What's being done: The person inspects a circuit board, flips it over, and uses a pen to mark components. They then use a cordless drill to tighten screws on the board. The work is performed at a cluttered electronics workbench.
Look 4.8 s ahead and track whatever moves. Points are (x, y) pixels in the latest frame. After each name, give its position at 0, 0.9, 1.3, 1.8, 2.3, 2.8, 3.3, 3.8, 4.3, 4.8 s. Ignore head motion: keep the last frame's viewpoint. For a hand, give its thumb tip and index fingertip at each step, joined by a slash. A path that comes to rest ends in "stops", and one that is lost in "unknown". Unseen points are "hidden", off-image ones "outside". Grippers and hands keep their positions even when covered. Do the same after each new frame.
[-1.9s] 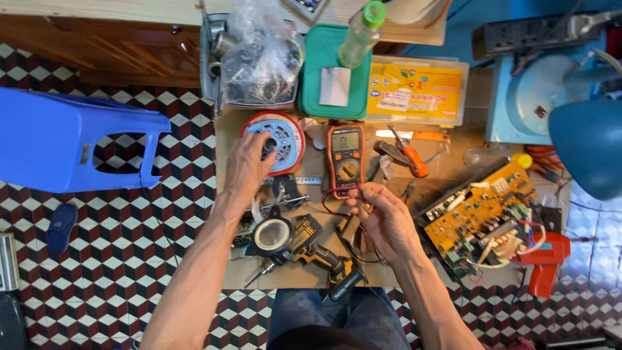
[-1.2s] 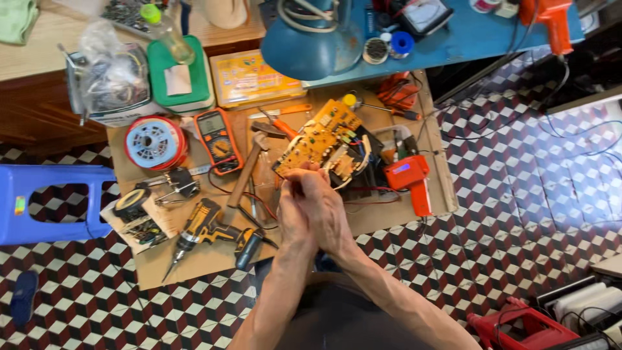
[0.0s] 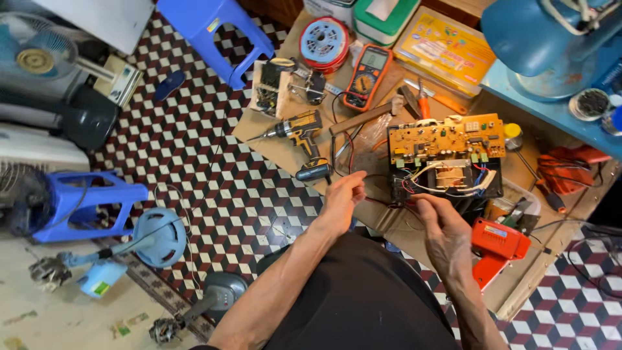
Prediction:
yellow and black cordless drill: (303, 136) (318, 130) (317, 155) (453, 298) (604, 250) outside (605, 210) (605, 205) (533, 229) (472, 223)
small metal screws: hidden (260, 120) hidden hidden hidden hidden (465, 112) (460, 115) hidden hidden
left hand: (357, 180)/(363, 173) (251, 113)/(269, 103) (275, 106)/(289, 104) (400, 117)/(411, 124) (442, 125)/(454, 125) (450, 108)/(461, 107) (453, 107)/(463, 114) (452, 104)/(453, 117) (426, 117)/(429, 130) (413, 137)/(422, 140)
right hand: (423, 205)/(418, 197) (313, 151)/(327, 138) (316, 183)/(335, 166) (419, 299)/(447, 279) (563, 257)/(565, 245) (585, 246)/(603, 229) (554, 233)/(558, 220) (552, 229)/(553, 216) (502, 261)/(507, 242) (455, 251)/(467, 226)

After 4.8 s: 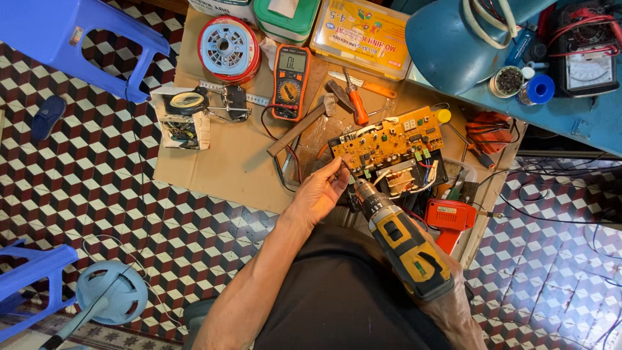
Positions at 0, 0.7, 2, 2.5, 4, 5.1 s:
yellow and black cordless drill: (406, 247) (416, 234) (402, 170) (390, 160) (373, 149) (367, 148)
left hand: (335, 160)/(344, 159) (338, 157)/(345, 157) (335, 153)/(341, 152) (329, 160)/(334, 150) stops
right hand: (399, 268)/(404, 241) (403, 253)/(402, 238) (385, 197)/(391, 170) (371, 186)/(378, 166) (363, 177)/(368, 159) (371, 173)/(380, 158)

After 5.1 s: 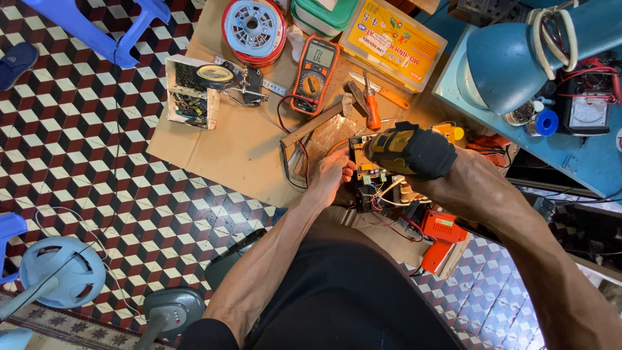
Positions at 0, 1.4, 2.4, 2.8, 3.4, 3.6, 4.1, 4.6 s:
yellow and black cordless drill: (410, 154) (505, 277) (525, 256) (524, 248) (532, 247) (530, 247) (503, 263) (495, 257)
small metal screws: hidden hidden (442, 147) (442, 143) (447, 143) (450, 142) (463, 153) (468, 146)
left hand: (345, 158)/(347, 149) (407, 150)/(414, 147) (443, 135)/(447, 140) (439, 137)/(439, 135) (445, 135)/(447, 137) (449, 134)/(450, 142) (463, 144)/(460, 153) (466, 137)/(466, 149)
right hand: (413, 179)/(420, 165) (470, 274)/(469, 259) (499, 258)/(499, 242) (498, 251)/(497, 237) (505, 250)/(503, 232) (503, 248)/(503, 234) (483, 263)/(487, 256) (479, 254)/(481, 245)

